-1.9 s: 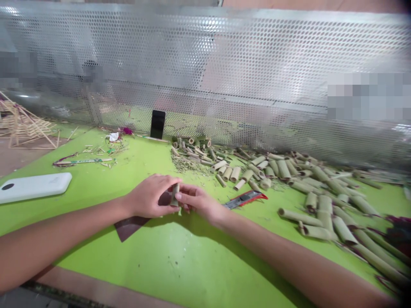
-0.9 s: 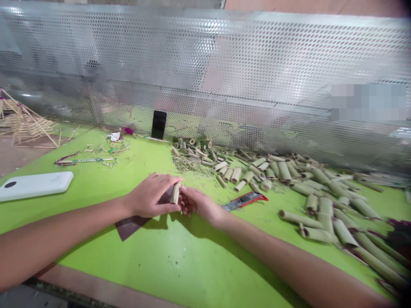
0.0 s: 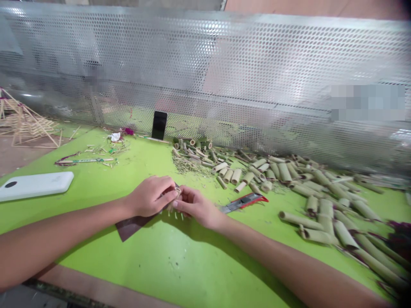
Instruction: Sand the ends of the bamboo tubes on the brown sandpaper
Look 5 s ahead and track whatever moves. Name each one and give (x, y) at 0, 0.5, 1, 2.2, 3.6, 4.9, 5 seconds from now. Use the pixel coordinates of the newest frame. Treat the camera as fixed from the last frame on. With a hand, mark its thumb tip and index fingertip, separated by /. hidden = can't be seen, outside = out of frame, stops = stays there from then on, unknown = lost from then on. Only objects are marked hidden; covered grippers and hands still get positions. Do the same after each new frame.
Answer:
short bamboo tube: (175, 196) (177, 196) (178, 194) (176, 198) (183, 192) (181, 196) (181, 196)
left hand: (178, 191)/(172, 195) (175, 191)/(168, 199) (174, 189)/(173, 191) (173, 196)/(166, 202) (174, 191)/(177, 190) (175, 193)/(173, 195) (175, 193)/(172, 195)
right hand: (169, 205)/(173, 201) (169, 204)/(174, 201) (171, 200)/(176, 199) (168, 205)/(174, 203) (176, 196)/(180, 192) (178, 198)/(178, 196) (179, 198)/(179, 196)

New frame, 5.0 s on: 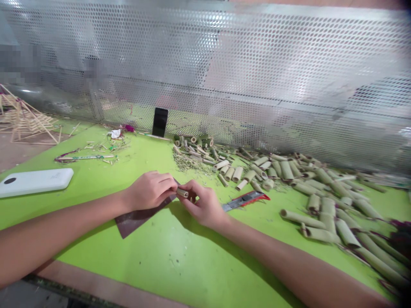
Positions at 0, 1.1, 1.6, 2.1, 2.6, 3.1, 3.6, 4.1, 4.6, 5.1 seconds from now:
left hand: (176, 191)/(173, 192) (173, 190)/(174, 188) (173, 187)/(170, 189) (172, 183)/(170, 187) (144, 159)/(143, 164) (165, 174)/(162, 170) (174, 190)/(176, 186) (171, 185)/(172, 185) stops
right hand: (180, 195)/(179, 194) (177, 195)/(182, 195) (177, 194)/(181, 195) (178, 192)/(183, 194) (181, 190)/(183, 191) stops

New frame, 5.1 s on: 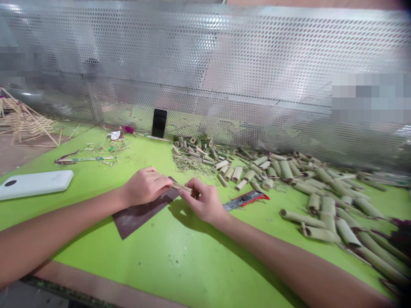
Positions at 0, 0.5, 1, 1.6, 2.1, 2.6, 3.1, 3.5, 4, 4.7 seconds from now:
left hand: (172, 187)/(171, 187) (171, 186)/(172, 186) (173, 190)/(169, 190) (169, 189)/(172, 187) (176, 200)/(170, 199) (175, 202)/(171, 197) (175, 202)/(182, 182) (174, 202)/(182, 185) (175, 188)/(177, 186) (176, 189)/(178, 186)
right hand: (179, 189)/(186, 194) (179, 191)/(182, 194) (177, 188)/(178, 193) (181, 185)/(180, 181) (175, 190)/(173, 182) (174, 191)/(175, 182) (177, 190)/(176, 181) (177, 189)/(176, 182) (174, 194)/(175, 186) (175, 195)/(178, 188)

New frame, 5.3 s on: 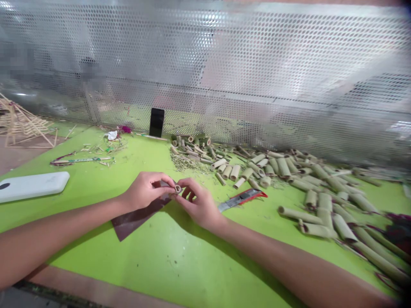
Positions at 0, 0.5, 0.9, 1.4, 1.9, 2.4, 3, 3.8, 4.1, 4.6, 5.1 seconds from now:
right hand: (175, 196)/(174, 188) (173, 197)/(173, 190) (172, 198)/(173, 192) (172, 195)/(174, 190) (173, 193)/(175, 187) (175, 190)/(178, 186) (172, 193)/(175, 189) (167, 199)/(175, 193) (170, 194)/(178, 189) stops

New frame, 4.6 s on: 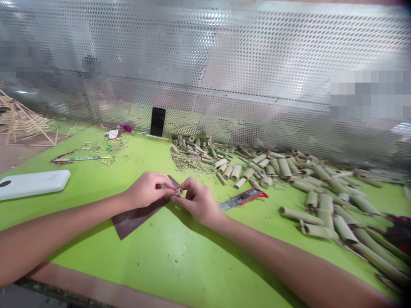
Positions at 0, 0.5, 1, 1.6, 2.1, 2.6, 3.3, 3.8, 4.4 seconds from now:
left hand: (175, 191)/(176, 193) (172, 184)/(170, 189) (168, 172)/(164, 176) (170, 188)/(170, 189) (169, 189)/(166, 190) (168, 186)/(166, 187) (169, 176)/(167, 184) (168, 185)/(170, 188) (171, 189)/(169, 189)
right hand: (173, 196)/(179, 193) (172, 194)/(180, 192) (175, 190)/(183, 188) (175, 192)/(182, 190) (174, 193)/(181, 191) (174, 191)/(183, 191) (176, 188)/(184, 190) (175, 193)/(182, 192) (172, 191)/(176, 191)

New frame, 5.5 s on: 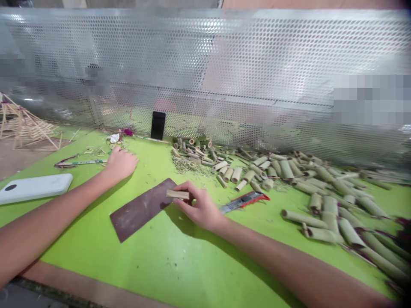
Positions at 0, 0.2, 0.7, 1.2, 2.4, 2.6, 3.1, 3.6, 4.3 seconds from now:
left hand: (137, 159)/(134, 165) (156, 175)/(155, 175) (169, 191)/(170, 194) (171, 197)/(166, 198) (171, 204)/(173, 202) (171, 206)/(168, 205) (173, 198)/(174, 195) (172, 196)/(172, 196) (174, 193)/(173, 196)
right hand: (174, 199)/(173, 192) (174, 199)/(172, 192) (173, 199)/(173, 195) (173, 202)/(174, 200) (176, 206)/(175, 200) (176, 209)/(175, 202) (174, 201)/(175, 193) (174, 202)/(178, 199) (175, 200)/(178, 198)

